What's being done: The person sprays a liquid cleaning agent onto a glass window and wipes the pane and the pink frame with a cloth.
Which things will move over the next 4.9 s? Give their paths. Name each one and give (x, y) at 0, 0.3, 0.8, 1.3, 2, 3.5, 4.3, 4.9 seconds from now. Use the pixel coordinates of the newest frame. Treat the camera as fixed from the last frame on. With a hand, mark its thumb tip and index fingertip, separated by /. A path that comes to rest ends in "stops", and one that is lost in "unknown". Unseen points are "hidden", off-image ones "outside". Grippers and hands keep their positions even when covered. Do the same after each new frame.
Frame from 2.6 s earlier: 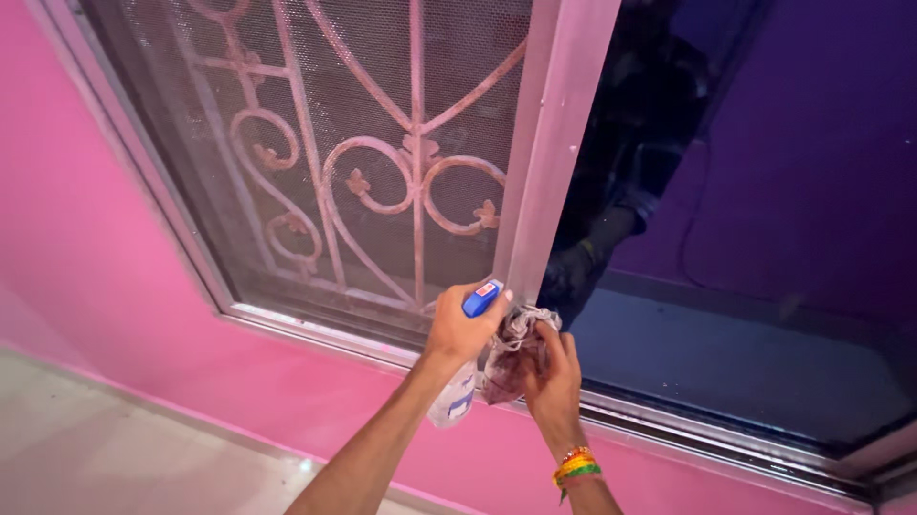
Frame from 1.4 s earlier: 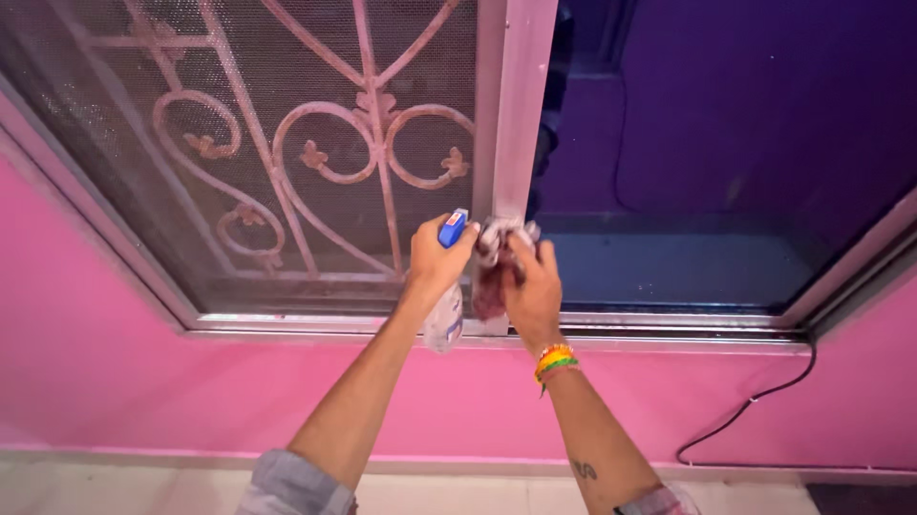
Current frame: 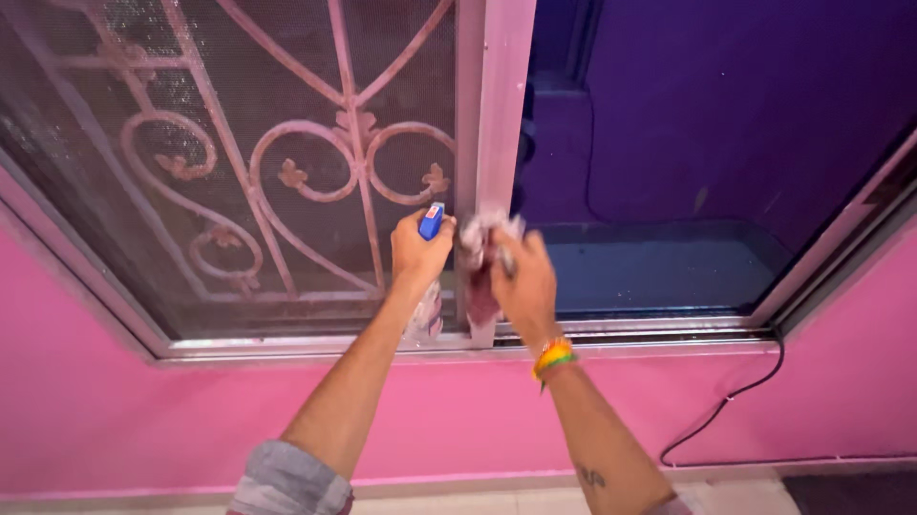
crumpled pink checked cloth: (486, 257) (486, 244) (502, 164) (492, 229) (492, 178) (500, 210) (496, 260) (498, 219)
right hand: (498, 260)/(498, 232) (490, 255)/(501, 217) (511, 184)/(523, 142) (491, 242)/(505, 200) (499, 201)/(512, 153) (497, 226)/(522, 190) (501, 261)/(521, 230) (472, 245)/(526, 197)

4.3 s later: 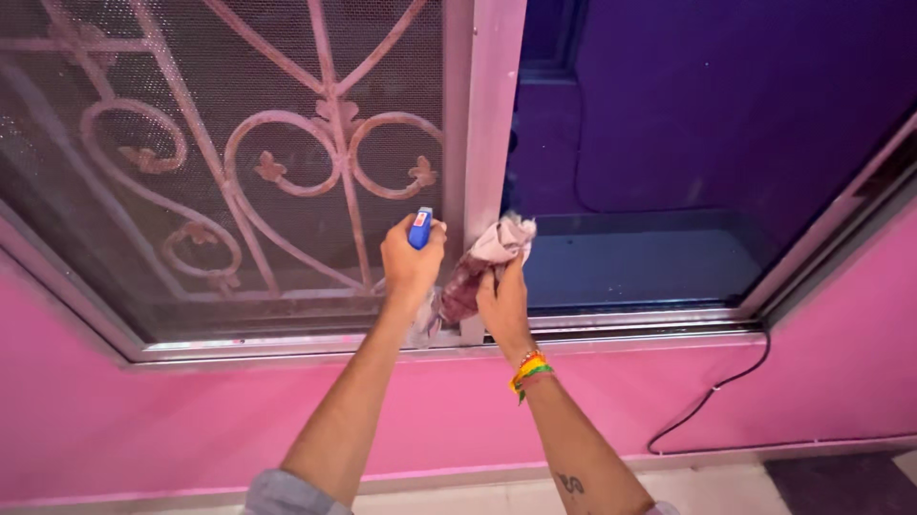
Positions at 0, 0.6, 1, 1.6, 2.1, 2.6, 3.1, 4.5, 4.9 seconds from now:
clear spray bottle with blue trigger head: (427, 303) (424, 307) (427, 304) (426, 309) (424, 296) (421, 286) (432, 269) (416, 235) (417, 236)
crumpled pink checked cloth: (487, 262) (489, 219) (498, 182) (501, 168) (498, 174) (495, 218) (499, 215) (504, 111) (508, 73)
left hand: (440, 224)/(438, 227) (436, 227)/(435, 225) (435, 226)/(436, 223) (437, 227)/(431, 230) (439, 214)/(438, 212) (455, 179)/(450, 199) (463, 146)/(452, 165) (436, 129)/(430, 140) (439, 130)/(435, 136)
right hand: (491, 263)/(512, 231) (462, 247)/(518, 197) (486, 208)/(526, 159) (495, 188)/(531, 141) (488, 190)/(512, 148) (492, 232)/(512, 185) (488, 223)/(514, 184) (481, 124)/(525, 76) (485, 86)/(539, 37)

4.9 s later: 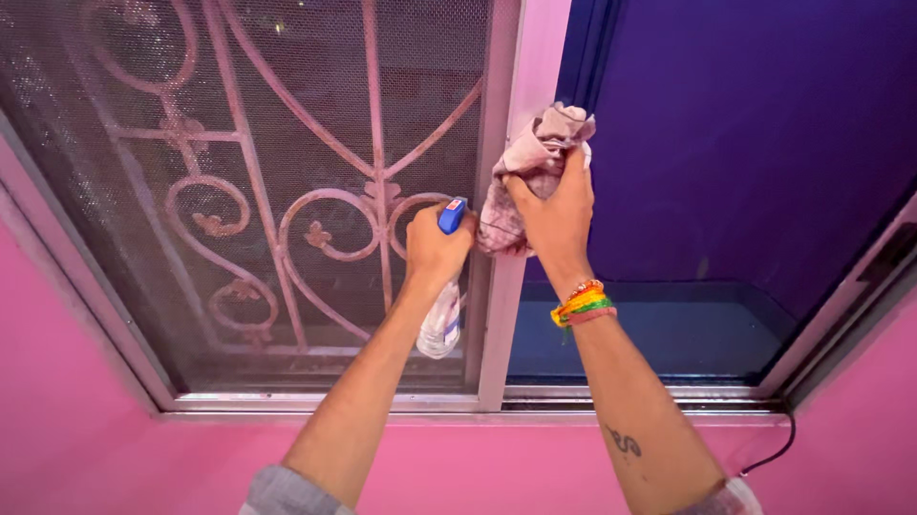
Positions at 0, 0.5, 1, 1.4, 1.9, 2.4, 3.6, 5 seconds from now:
clear spray bottle with blue trigger head: (446, 303) (438, 304) (435, 304) (437, 298) (443, 262) (456, 257) (438, 228) (438, 228)
crumpled pink checked cloth: (532, 172) (536, 151) (531, 172) (525, 220) (520, 234) (531, 205) (532, 151) (524, 140)
left hand: (470, 214)/(466, 218) (470, 217)/(461, 224) (471, 221)/(464, 226) (468, 211)/(462, 213) (481, 165)/(477, 177) (507, 148)/(501, 173) (476, 127)/(465, 140) (473, 124)/(472, 145)
right hand: (512, 181)/(557, 145) (514, 162)/(565, 126) (510, 185)/(571, 137) (501, 225)/(560, 182) (502, 239)/(542, 200) (517, 204)/(564, 162) (508, 159)/(570, 101) (494, 152)/(548, 104)

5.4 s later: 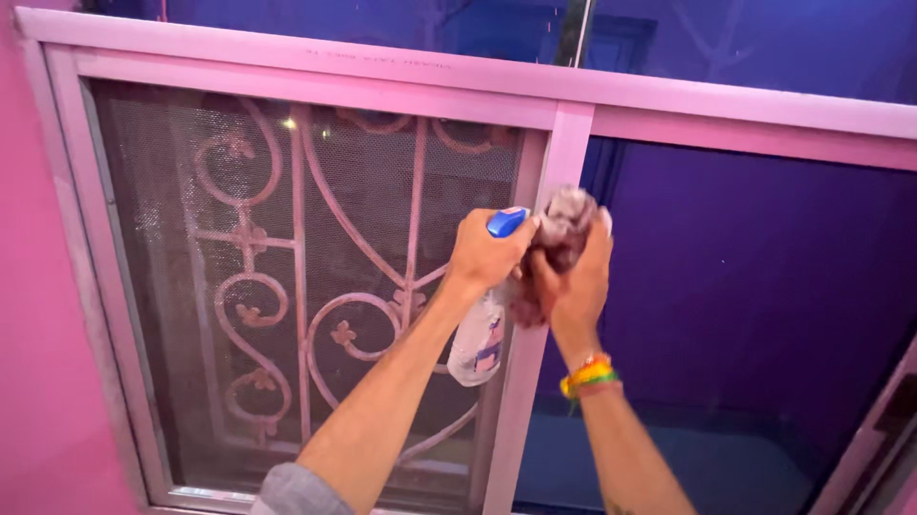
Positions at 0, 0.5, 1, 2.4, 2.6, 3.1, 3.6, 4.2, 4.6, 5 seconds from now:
clear spray bottle with blue trigger head: (484, 318) (485, 295) (488, 294) (484, 295) (484, 298) (482, 301) (484, 271) (486, 254) stops
crumpled pink checked cloth: (557, 243) (576, 208) (563, 182) (555, 198) (560, 198) (563, 185) (558, 238) (559, 219) (561, 156) (563, 143)
left hand: (535, 220)/(524, 247) (537, 199)/(532, 216) (524, 195)/(514, 222) (521, 197)/(521, 221) (520, 200)/(517, 226) (518, 203)/(510, 226) (543, 161)/(529, 196) (534, 143)/(526, 171) (527, 148)/(513, 177) (530, 155)/(502, 178)
right hand: (536, 248)/(601, 210) (553, 218)/(606, 183) (544, 197)/(576, 161) (538, 206)/(576, 167) (542, 201)/(583, 165) (544, 197)/(592, 161) (542, 241)/(586, 211) (538, 220)/(588, 189) (555, 173)/(579, 133) (571, 160)/(584, 117)

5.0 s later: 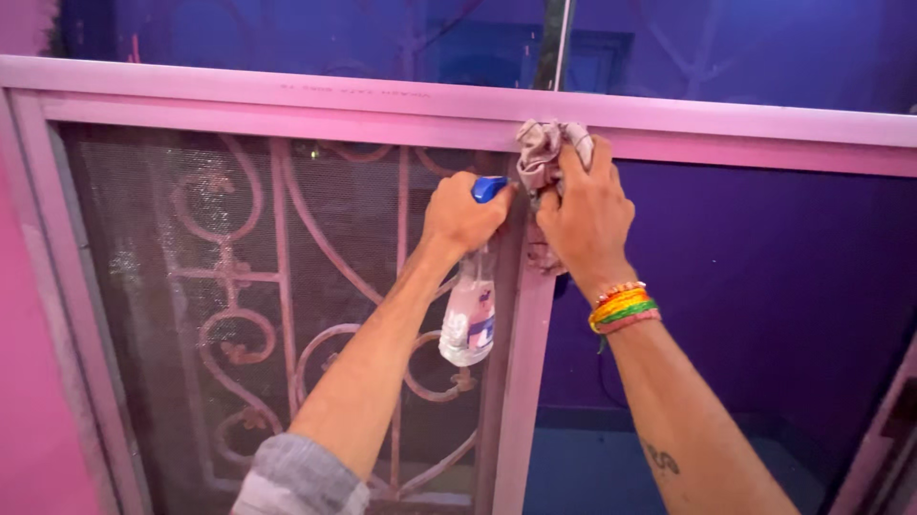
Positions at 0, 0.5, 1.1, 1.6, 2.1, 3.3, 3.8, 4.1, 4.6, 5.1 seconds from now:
clear spray bottle with blue trigger head: (471, 292) (473, 291) (479, 278) (476, 279) (476, 258) (441, 207) (428, 204) (432, 208) (432, 210) (439, 208)
crumpled pink checked cloth: (545, 175) (543, 176) (540, 193) (543, 184) (545, 193) (580, 129) (509, 126) (589, 129) (524, 122) (580, 124)
left hand: (513, 187)/(485, 211) (510, 190)/(494, 219) (514, 170)/(508, 181) (515, 169)/(512, 191) (518, 143)/(505, 155) (487, 76)/(465, 106) (466, 76)/(455, 103) (468, 79)/(462, 102) (468, 84)/(465, 102) (471, 82)/(461, 93)
right hand: (554, 191)/(564, 149) (550, 186)/(554, 147) (552, 210)/(554, 165) (554, 195)/(554, 161) (558, 203)/(556, 159) (582, 144)/(598, 89) (516, 137)/(526, 83) (583, 122)/(603, 99) (527, 123)/(539, 85) (586, 109)/(602, 93)

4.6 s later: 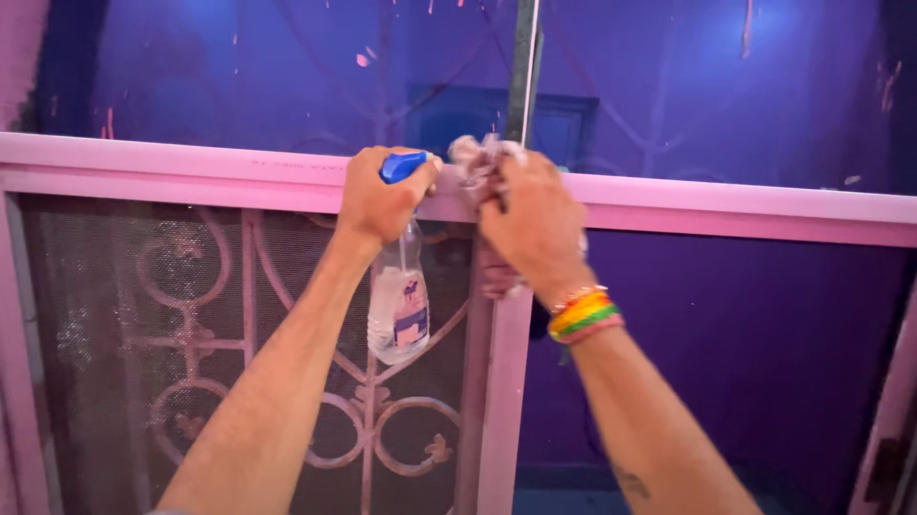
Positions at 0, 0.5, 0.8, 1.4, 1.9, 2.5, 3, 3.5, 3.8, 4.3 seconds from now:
clear spray bottle with blue trigger head: (400, 283) (407, 280) (398, 282) (407, 291) (394, 290) (519, 295) (549, 288) (549, 287) (543, 287) (523, 293)
crumpled pink checked cloth: (490, 197) (544, 199) (460, 191) (565, 206) (552, 206) (667, 215) (671, 216) (671, 217) (671, 216) (606, 212)
left hand: (435, 164)/(432, 178) (438, 162)/(429, 170) (432, 166)/(428, 173) (442, 172)/(438, 176) (438, 170)/(439, 165) (590, 172)/(570, 189) (622, 177)/(589, 193) (622, 177)/(591, 199) (619, 181)/(597, 202) (613, 189)/(587, 206)
right hand: (493, 198)/(503, 163) (548, 186)/(563, 171) (464, 193)/(471, 163) (566, 193)/(579, 172) (551, 204)/(565, 176) (662, 210)/(685, 182) (664, 218)/(686, 188) (663, 220)/(685, 190) (662, 213)/(683, 187) (606, 214)/(622, 184)

